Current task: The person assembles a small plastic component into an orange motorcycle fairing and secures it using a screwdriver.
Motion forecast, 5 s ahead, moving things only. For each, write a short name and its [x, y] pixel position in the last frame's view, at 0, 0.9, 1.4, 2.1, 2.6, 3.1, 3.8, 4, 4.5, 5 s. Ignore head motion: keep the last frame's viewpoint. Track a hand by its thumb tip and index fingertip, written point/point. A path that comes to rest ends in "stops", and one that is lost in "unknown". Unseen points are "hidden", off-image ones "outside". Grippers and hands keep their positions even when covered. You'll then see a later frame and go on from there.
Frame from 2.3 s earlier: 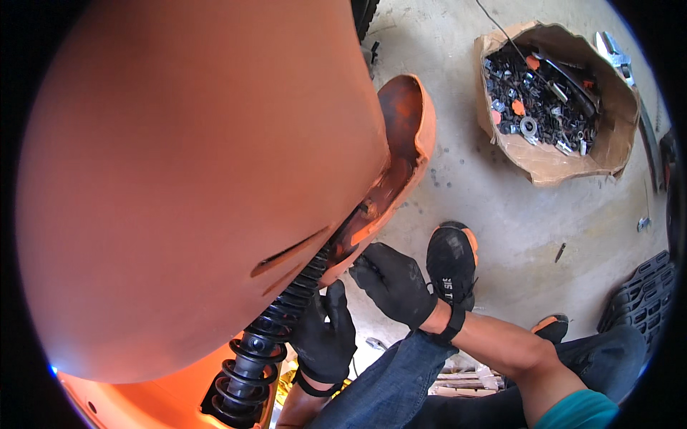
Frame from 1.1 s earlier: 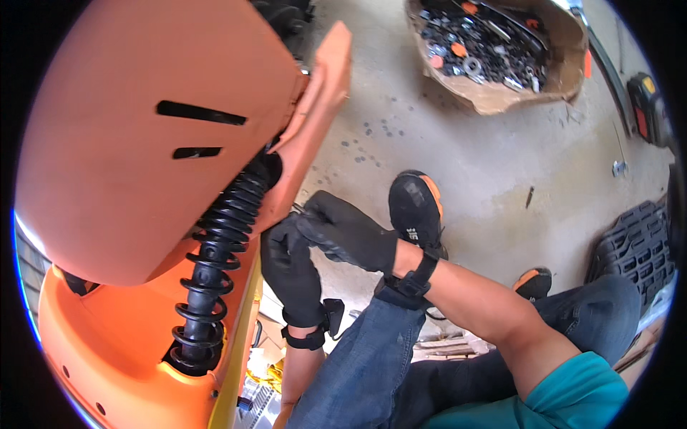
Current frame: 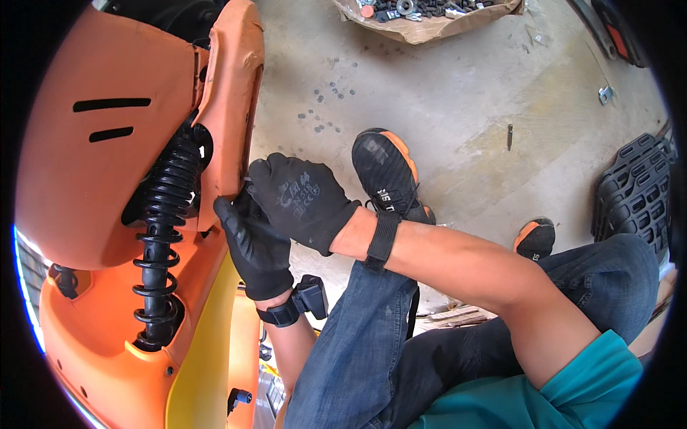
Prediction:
small black-handled screwdriver: [248, 180] [248, 180] [248, 177] [253, 179] hidden hidden hidden [283, 154] [301, 146] [276, 122]
left hand: [219, 206]/[252, 175] [202, 212]/[247, 175] [202, 211]/[256, 172] [206, 217]/[251, 175] [202, 215]/[248, 176] [196, 214]/[250, 172] [194, 213]/[242, 169] [232, 199]/[260, 169] [275, 153]/[286, 130] [254, 140]/[265, 113]
right hand: [261, 196]/[268, 180] [259, 197]/[268, 187] [267, 191]/[267, 177] [247, 188]/[263, 189] [251, 187]/[262, 181] [260, 190]/[260, 176] [247, 178]/[253, 177] [280, 163]/[281, 155] [295, 148]/[299, 137] [281, 131]/[291, 123]

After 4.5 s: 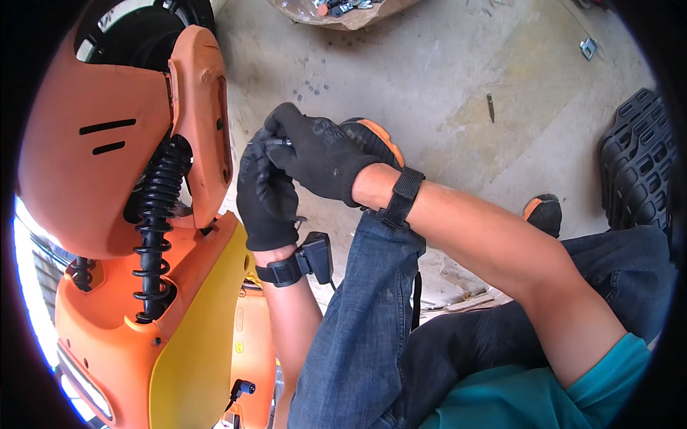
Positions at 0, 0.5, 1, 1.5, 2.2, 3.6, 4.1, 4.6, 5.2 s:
small black-handled screwdriver: [280, 143] [253, 123] [252, 127] [251, 130] [242, 129] hidden hidden [236, 128] hidden
left hand: [259, 152]/[268, 131] [239, 142]/[247, 118] [234, 141]/[243, 113] [236, 143]/[244, 112] [239, 146]/[240, 116] [250, 161]/[247, 135] [258, 164]/[249, 139] [249, 158]/[249, 131] [250, 162]/[255, 138]
right hand: [273, 145]/[278, 135] [256, 131]/[268, 123] [257, 138]/[255, 122] [256, 139]/[258, 123] [245, 130]/[258, 137] [255, 141]/[254, 132] [241, 146]/[248, 137] [260, 137]/[259, 127] [240, 145]/[243, 133]

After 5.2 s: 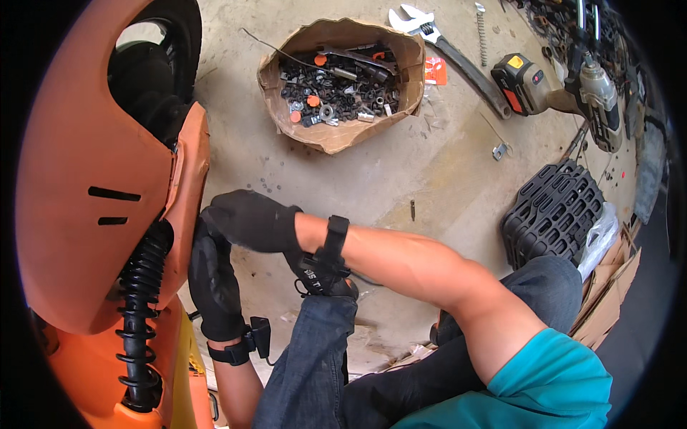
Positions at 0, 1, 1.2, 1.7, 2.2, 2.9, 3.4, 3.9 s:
small black-handled screwdriver: hidden [215, 211] [207, 212] [222, 215] [235, 216] [235, 213] [238, 216] [237, 220]
dark metal screwdriver bit: [412, 210] [412, 210] [412, 210] [412, 210] [412, 210] [362, 205] [309, 200] [252, 226]
left hand: [209, 249]/[211, 225] [220, 245]/[216, 220] [221, 248]/[215, 221] [228, 227]/[227, 199] [209, 216]/[212, 192] [208, 213]/[213, 191] [207, 211]/[218, 192] [210, 217]/[217, 193]
right hand: [205, 232]/[207, 220] [224, 222]/[236, 214] [206, 233]/[219, 219] [219, 236]/[207, 224] [254, 234]/[260, 215] [411, 197]/[405, 187] [322, 185]/[322, 179] [265, 208]/[261, 197]

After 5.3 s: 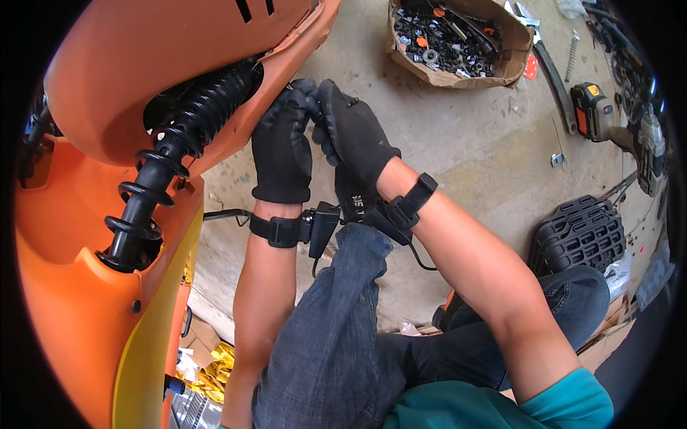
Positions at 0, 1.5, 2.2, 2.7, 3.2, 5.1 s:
small black-handled screwdriver: [310, 105] [312, 105] [312, 116] [314, 105] [309, 103] [314, 127]
left hand: [301, 105]/[308, 86] [297, 103]/[310, 90] [298, 101]/[309, 90] [304, 110]/[313, 95] [302, 107]/[306, 92] [200, 163]/[218, 155]
right hand: [325, 81]/[309, 117] [330, 73]/[323, 100] [323, 69]/[340, 75] [321, 129]/[326, 99] [318, 116]/[315, 98] [303, 130]/[318, 130]

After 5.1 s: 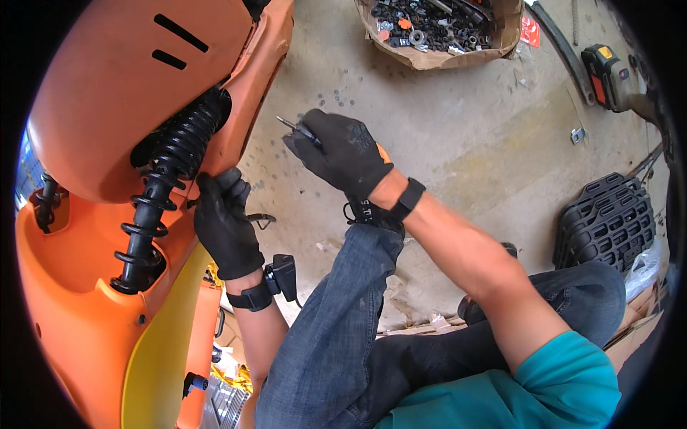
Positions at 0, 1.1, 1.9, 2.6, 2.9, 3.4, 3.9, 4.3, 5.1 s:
small black-handled screwdriver: [305, 133] [286, 110] [283, 112] [279, 105] [278, 108] [276, 115] [274, 106] [285, 116] [275, 109]
left hand: [204, 182]/[222, 171] [205, 186]/[228, 173] [190, 190]/[180, 177] [249, 137]/[197, 134] [251, 135]/[200, 126] [248, 123]/[196, 108] [250, 121]/[203, 110] [249, 118]/[201, 103] [254, 119]/[203, 105]
right hand: [293, 139]/[311, 135] [285, 120]/[301, 111] [277, 127]/[295, 117] [284, 119]/[296, 108] [282, 123]/[293, 110] [272, 129]/[288, 118] [281, 101]/[274, 134] [279, 129]/[294, 117] [278, 124]/[293, 117]

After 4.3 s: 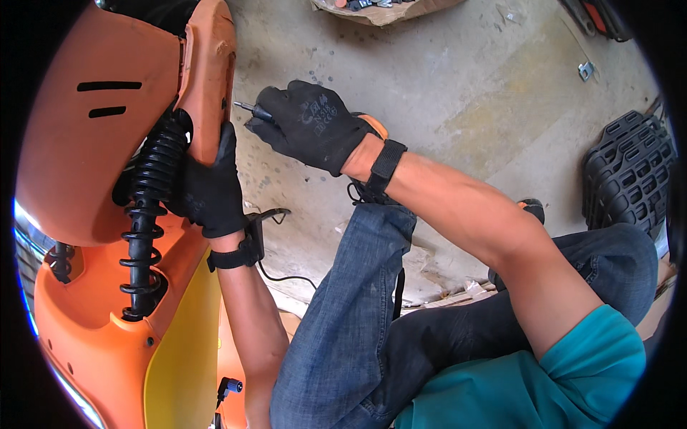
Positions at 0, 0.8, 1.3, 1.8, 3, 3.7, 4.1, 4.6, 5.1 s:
small black-handled screwdriver: [259, 113] [247, 109] [248, 113] [239, 103] [250, 102] [271, 110] [251, 102] stops
right hand: [255, 127]/[269, 110] [254, 122]/[267, 111] [244, 128]/[259, 119] [264, 105]/[257, 97] [250, 118]/[263, 100] [256, 120]/[267, 107] [251, 117]/[261, 101] [253, 116]/[259, 102] [260, 114]/[263, 104]

